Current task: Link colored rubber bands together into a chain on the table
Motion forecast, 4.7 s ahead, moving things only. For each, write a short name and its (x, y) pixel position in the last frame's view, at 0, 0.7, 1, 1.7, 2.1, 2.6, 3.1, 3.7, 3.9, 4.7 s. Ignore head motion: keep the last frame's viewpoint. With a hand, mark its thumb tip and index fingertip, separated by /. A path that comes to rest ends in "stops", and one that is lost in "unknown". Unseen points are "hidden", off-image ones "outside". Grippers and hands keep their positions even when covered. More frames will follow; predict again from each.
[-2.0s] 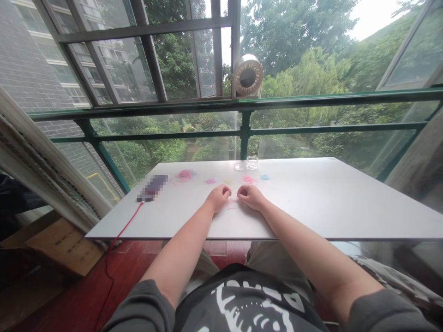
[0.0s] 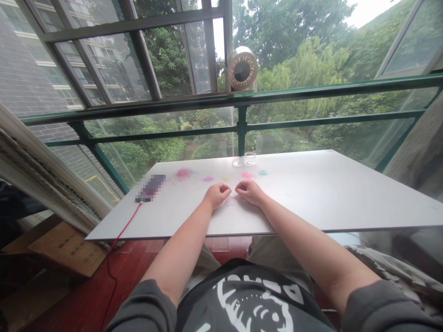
left hand: (230, 192)/(230, 191) (228, 191)/(228, 193) (224, 187)/(223, 190) (226, 184)/(223, 186) (226, 185)/(223, 188) (226, 185)/(226, 188) (225, 182)/(226, 184) (228, 183)/(227, 187) (227, 183)/(227, 187) (229, 188)/(227, 188)
right hand: (237, 191)/(236, 192) (239, 191)/(238, 192) (240, 189)/(239, 190) (230, 189)/(230, 190) (229, 185)/(230, 190) stops

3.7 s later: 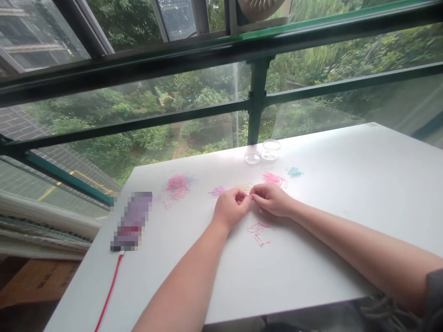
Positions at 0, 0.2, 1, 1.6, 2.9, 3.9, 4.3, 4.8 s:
purple band: (250, 197) (249, 197) (251, 201) (251, 197) (254, 205) (249, 207) (242, 209) (222, 199)
left hand: (251, 199)/(248, 202) (249, 198)/(247, 202) (254, 206)/(249, 204) (263, 219)/(253, 212) (254, 208)/(252, 210) (253, 211)/(246, 211) (245, 214)/(238, 214) (222, 201)/(220, 203)
right hand: (252, 199)/(252, 203) (252, 198)/(252, 203) (253, 199)/(254, 205) (253, 197)/(253, 203) (258, 204)/(260, 207) (262, 202)/(263, 205) (262, 197)/(263, 200) (260, 204)/(259, 206)

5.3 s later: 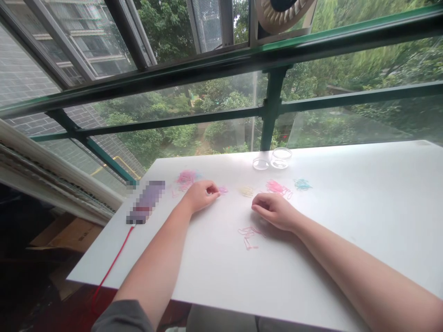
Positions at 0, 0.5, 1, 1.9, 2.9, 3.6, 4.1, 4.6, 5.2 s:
left hand: (218, 194)/(217, 195) (217, 191)/(216, 191) (212, 190)/(216, 187) (219, 190)/(222, 183) (241, 208)/(243, 208) (247, 212)/(247, 213) (241, 202)/(241, 203) (249, 210)/(249, 210) (245, 212)/(246, 214)
right hand: (256, 208)/(257, 213) (256, 208)/(257, 212) (256, 208)/(257, 213) (265, 229)/(255, 226) (259, 222)/(259, 222) (258, 212)/(256, 214) (261, 227)/(258, 230) (253, 213)/(253, 214) (261, 206)/(259, 206)

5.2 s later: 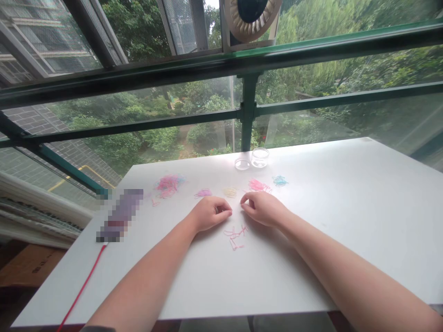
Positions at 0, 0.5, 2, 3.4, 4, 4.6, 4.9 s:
right hand: (245, 206)/(243, 206) (249, 201)/(248, 192) (239, 215)/(239, 215) (239, 215)/(239, 211) (241, 215)/(241, 215) stops

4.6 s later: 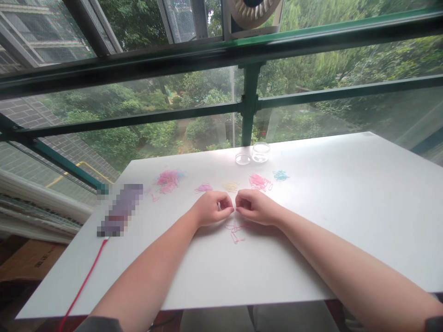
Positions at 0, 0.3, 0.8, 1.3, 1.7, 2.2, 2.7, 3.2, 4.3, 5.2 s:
left hand: (231, 210)/(230, 211) (230, 210)/(230, 211) (231, 210)/(229, 211) (231, 210)/(228, 211) (230, 209)/(228, 211) (226, 208)/(223, 208) (230, 209)/(228, 210) (230, 208)/(230, 209) (229, 208)/(230, 209) (226, 191)/(226, 192)
right hand: (243, 210)/(242, 211) (243, 210)/(241, 210) (244, 210)/(241, 210) (242, 209)/(242, 210) (241, 206)/(241, 208) (246, 198)/(246, 198) (242, 206)/(243, 206) (242, 207)/(241, 207) (243, 206)/(241, 207) (242, 195)/(242, 198)

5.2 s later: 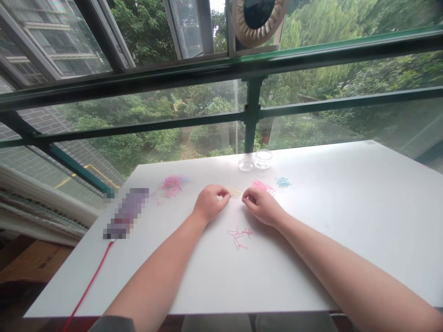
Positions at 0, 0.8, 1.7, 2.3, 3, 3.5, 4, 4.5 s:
left hand: (229, 197)/(230, 198) (228, 193)/(229, 194) (234, 231)/(239, 225) (235, 224)/(235, 223) (232, 227)/(230, 227) (232, 229)/(231, 228) (232, 224)/(231, 227) (231, 228)/(233, 228)
right hand: (245, 201)/(245, 203) (247, 201)/(244, 204) (255, 222)/(246, 220) (252, 217)/(246, 217) (253, 229)/(245, 232) (254, 226)/(249, 230) (252, 220)/(250, 223) (253, 224)/(247, 225)

